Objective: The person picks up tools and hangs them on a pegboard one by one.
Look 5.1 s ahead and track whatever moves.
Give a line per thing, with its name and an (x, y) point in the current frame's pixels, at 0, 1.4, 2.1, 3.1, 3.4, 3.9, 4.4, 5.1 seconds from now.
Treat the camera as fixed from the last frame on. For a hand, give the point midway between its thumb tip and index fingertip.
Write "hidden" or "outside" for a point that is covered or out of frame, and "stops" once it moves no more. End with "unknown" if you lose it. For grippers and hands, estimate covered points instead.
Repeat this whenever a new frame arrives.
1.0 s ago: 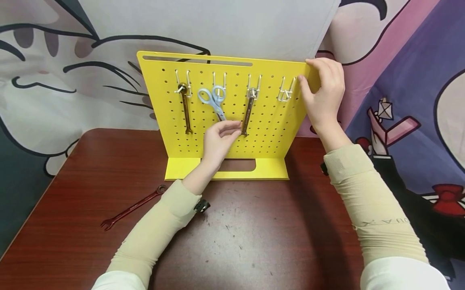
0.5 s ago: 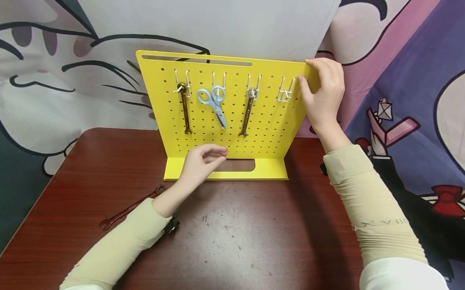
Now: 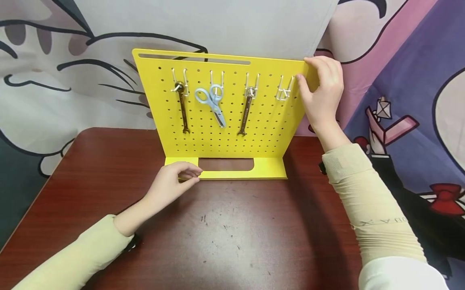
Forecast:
red combination wrench: hidden (136, 203) (136, 202) (136, 203) (137, 202) (146, 201) (166, 190) (199, 174)
left hand: (198, 177) (145, 199) (142, 201) (142, 202) (142, 202) (152, 199) (170, 189) (204, 172)

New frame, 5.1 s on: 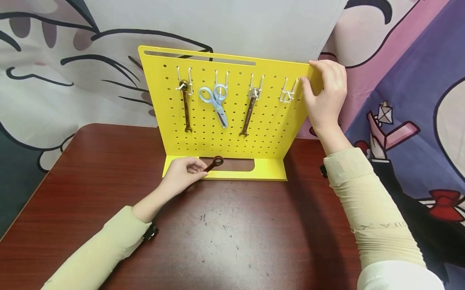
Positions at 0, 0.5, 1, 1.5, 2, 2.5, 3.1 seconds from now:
red combination wrench: (201, 173) (224, 163) (251, 149) (270, 132) (276, 125) (277, 126) (277, 122)
left hand: (205, 172) (228, 159) (253, 143) (273, 124) (281, 116) (282, 115) (281, 111)

